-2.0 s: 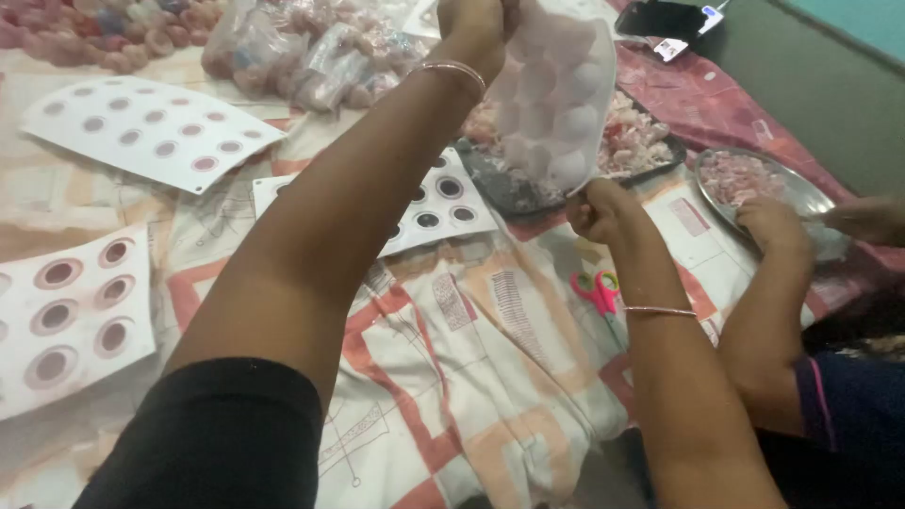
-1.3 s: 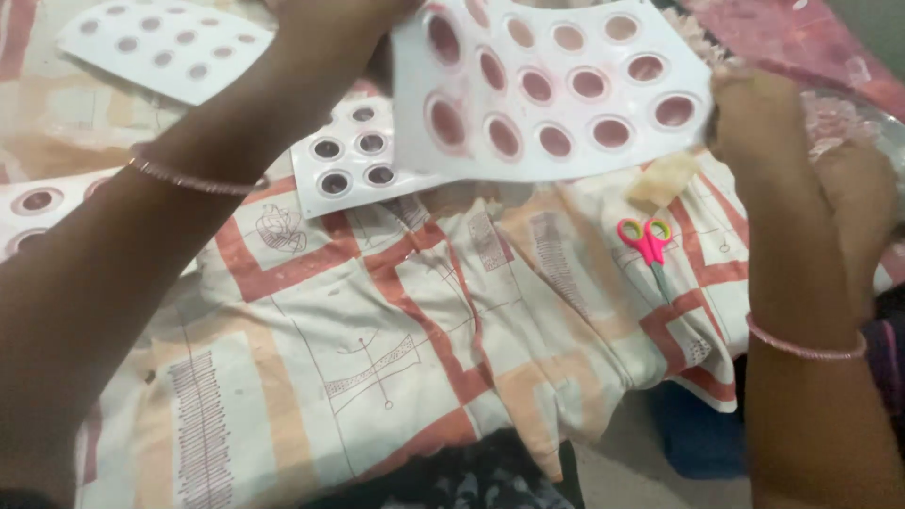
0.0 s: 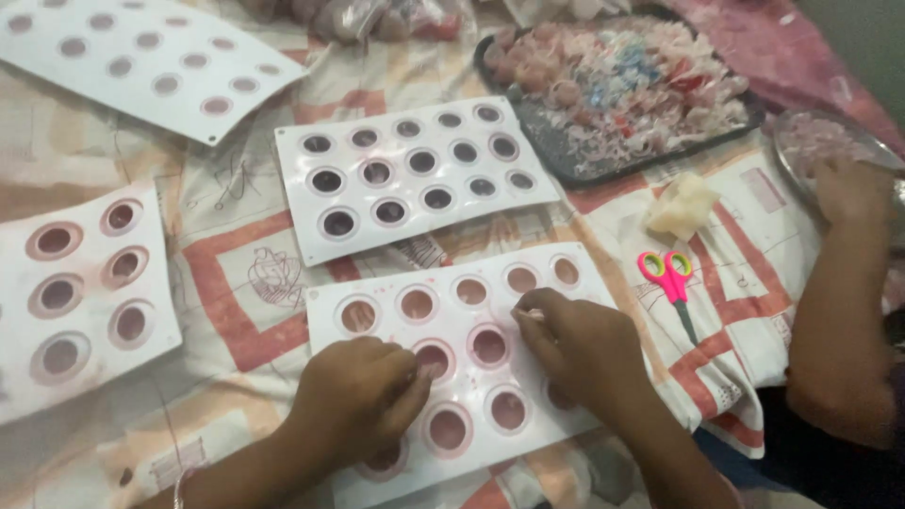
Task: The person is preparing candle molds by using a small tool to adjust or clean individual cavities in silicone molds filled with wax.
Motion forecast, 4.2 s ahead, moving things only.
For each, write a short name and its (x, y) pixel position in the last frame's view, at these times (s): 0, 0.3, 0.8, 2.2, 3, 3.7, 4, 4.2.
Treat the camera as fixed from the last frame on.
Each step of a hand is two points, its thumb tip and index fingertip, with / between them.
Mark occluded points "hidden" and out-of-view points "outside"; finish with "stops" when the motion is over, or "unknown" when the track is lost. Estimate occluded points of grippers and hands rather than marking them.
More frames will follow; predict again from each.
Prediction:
wooden toothpick: (533, 314) (519, 304) (506, 319) (494, 326) (474, 316) (468, 316) (468, 317) (466, 337)
left hand: (428, 379)/(400, 388) (426, 389)/(402, 394) (431, 371)/(409, 375) (432, 367)/(408, 372) (432, 375)/(410, 296) stops
right hand: (524, 324)/(527, 307) (507, 334)/(515, 293) (491, 331)/(507, 319) (491, 344)/(485, 325) (474, 314)/(461, 320) (467, 313)/(462, 313) (465, 316)/(464, 318) (459, 338)/(463, 332)

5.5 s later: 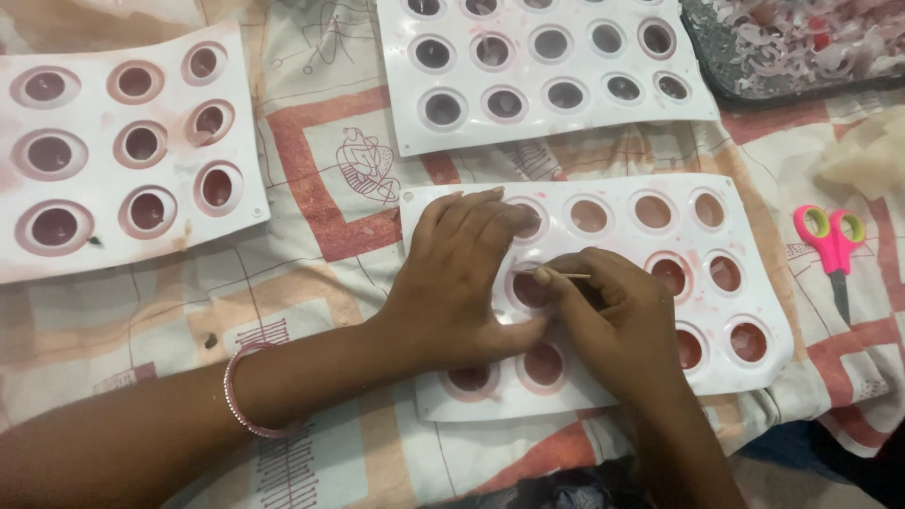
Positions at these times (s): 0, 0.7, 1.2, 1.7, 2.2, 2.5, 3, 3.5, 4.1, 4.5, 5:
wooden toothpick: (554, 274) (604, 264) (593, 276) (576, 259) (591, 294) (560, 304) (674, 287) (727, 368) (590, 426) (580, 418) (550, 408)
left hand: (539, 319)/(524, 219) (542, 322)/(523, 221) (542, 322)/(526, 222) (540, 320)/(527, 225) (535, 306)/(523, 221) (523, 269)/(514, 215) (446, 193)/(451, 182) (463, 205)/(461, 195) (442, 191)/(460, 200) (442, 193)/(460, 212) (446, 194)/(460, 214)
right hand: (544, 279)/(542, 275) (597, 261)/(593, 269) (587, 270)/(594, 273) (569, 265)/(577, 257) (586, 298)/(592, 291) (550, 308)/(552, 304) (681, 307)/(685, 306) (729, 356)/(720, 358) (577, 416)/(579, 402) (572, 412)/(573, 403) (556, 417)/(558, 414)

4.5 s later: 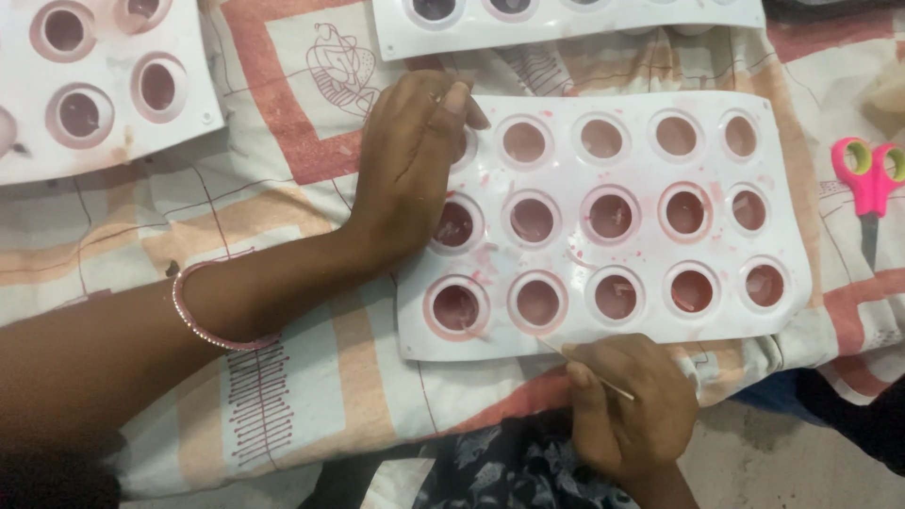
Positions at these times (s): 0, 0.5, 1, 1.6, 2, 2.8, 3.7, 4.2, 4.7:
wooden toothpick: (585, 368) (555, 356) (585, 379) (554, 342) (569, 324) (565, 297) (525, 354) (505, 300) (532, 261)
left hand: (449, 95)/(468, 126) (454, 97)/(468, 128) (455, 95)/(468, 129) (463, 101)/(466, 126) (467, 105)/(467, 125) (474, 106)/(472, 127) (473, 112)/(469, 115) (471, 114)/(466, 109) (472, 121)/(456, 130)
right hand: (576, 361)/(579, 352) (560, 366)/(564, 363) (574, 366)/(589, 358) (555, 358)/(562, 350) (572, 347)/(582, 329) (570, 322)/(575, 300) (522, 348)/(526, 325) (495, 299)/(502, 283) (532, 281)/(523, 281)

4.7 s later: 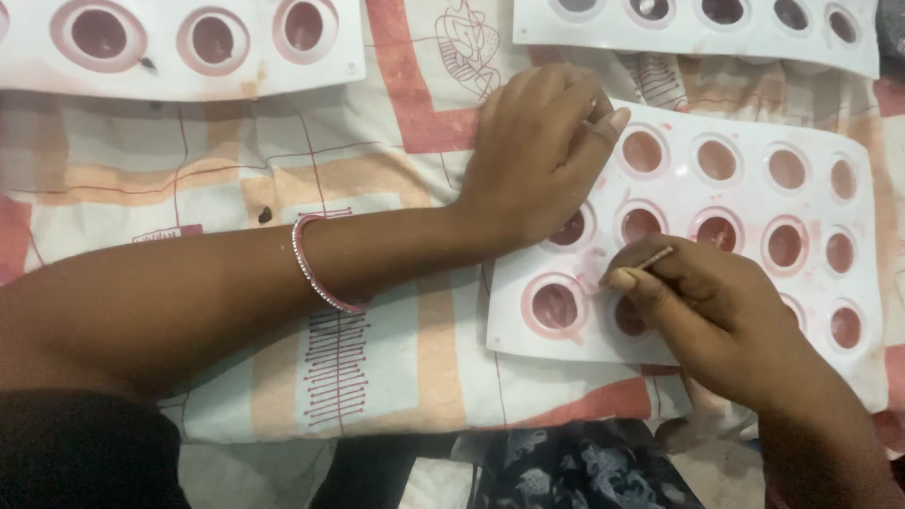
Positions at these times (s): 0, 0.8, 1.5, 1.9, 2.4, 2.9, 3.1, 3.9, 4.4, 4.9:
wooden toothpick: (632, 271) (612, 251) (621, 294) (604, 319) (574, 331) (567, 324) (568, 325) (569, 326) (565, 323) (577, 318)
left hand: (619, 122)/(591, 127) (629, 137)/(608, 127) (631, 140)/(609, 136) (624, 142)/(605, 134) (616, 142)/(596, 133) (614, 139)/(594, 128) stops
right hand: (630, 291)/(614, 289) (606, 257)/(605, 275) (628, 306)/(622, 309) (645, 318)/(616, 307) (617, 343)/(592, 315) (597, 344)/(582, 317) (606, 343)/(587, 314) (598, 345)/(588, 314) (599, 346)/(579, 314) (610, 332)/(606, 301)

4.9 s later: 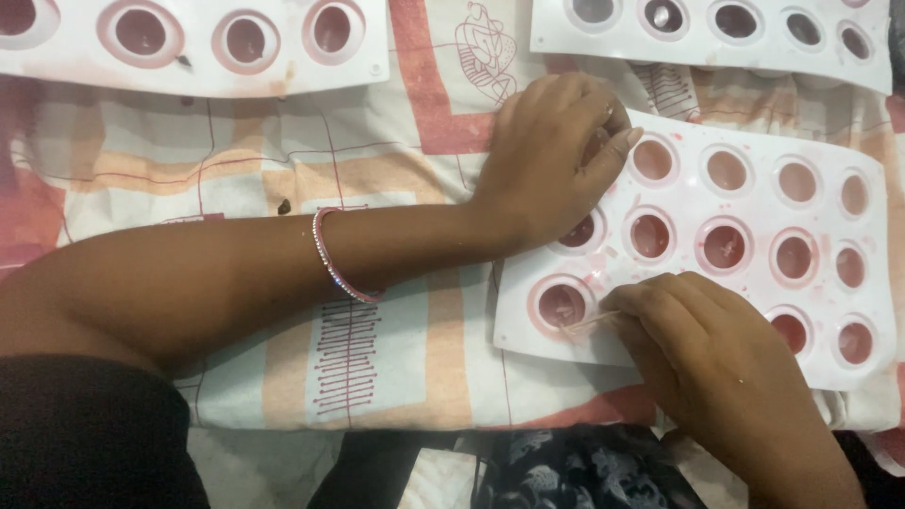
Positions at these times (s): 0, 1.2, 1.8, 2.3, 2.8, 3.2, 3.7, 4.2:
white silicone mold with pink-red cavities: (721, 247) (721, 247) (721, 247) (721, 247) (750, 270) (724, 277) (747, 301) (777, 334)
wooden toothpick: (591, 321) (572, 312) (669, 330) (720, 330) (881, 317) (854, 341) (897, 355) hidden
left hand: (634, 141)/(613, 132) (634, 136)/(614, 129) (635, 135)/(614, 126) (568, 74)/(538, 52) (508, 301)/(491, 306) (561, 316)/(555, 314) (528, 322)/(502, 341) (635, 331)/(630, 342)
right hand: (624, 336)/(621, 305) (579, 322)/(588, 316) (660, 329)/(673, 321) (731, 357)/(743, 350) (904, 360)/outside (884, 376)/(889, 367) outside (787, 364)/(718, 297)

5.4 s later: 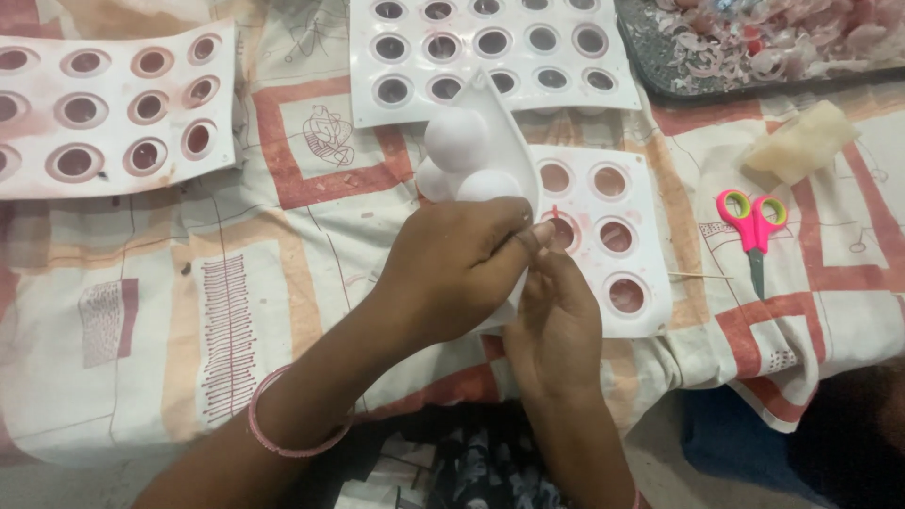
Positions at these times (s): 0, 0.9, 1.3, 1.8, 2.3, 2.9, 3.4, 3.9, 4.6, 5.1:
white silicone mold with pink-red cavities: (523, 226) (529, 234) (507, 233) (464, 208) (464, 208) (476, 241) (478, 239) (512, 250) (590, 160) (441, 239)
left hand: (542, 229)/(512, 256) (528, 184)/(501, 219) (426, 195)/(408, 235) (284, 263)/(268, 282) (420, 264)/(429, 241) (324, 259)/(298, 332) (394, 352)/(421, 360) (492, 252)/(482, 300) (595, 151)/(587, 197) (354, 304)/(360, 335)
right hand: (548, 250)/(528, 225) (537, 246)/(499, 208) (466, 260)/(459, 221) (677, 172)/(653, 160) (578, 260)/(570, 267) (574, 206)/(557, 187) (541, 214)/(525, 192) (560, 197)/(516, 180) (606, 200)/(581, 177) outside

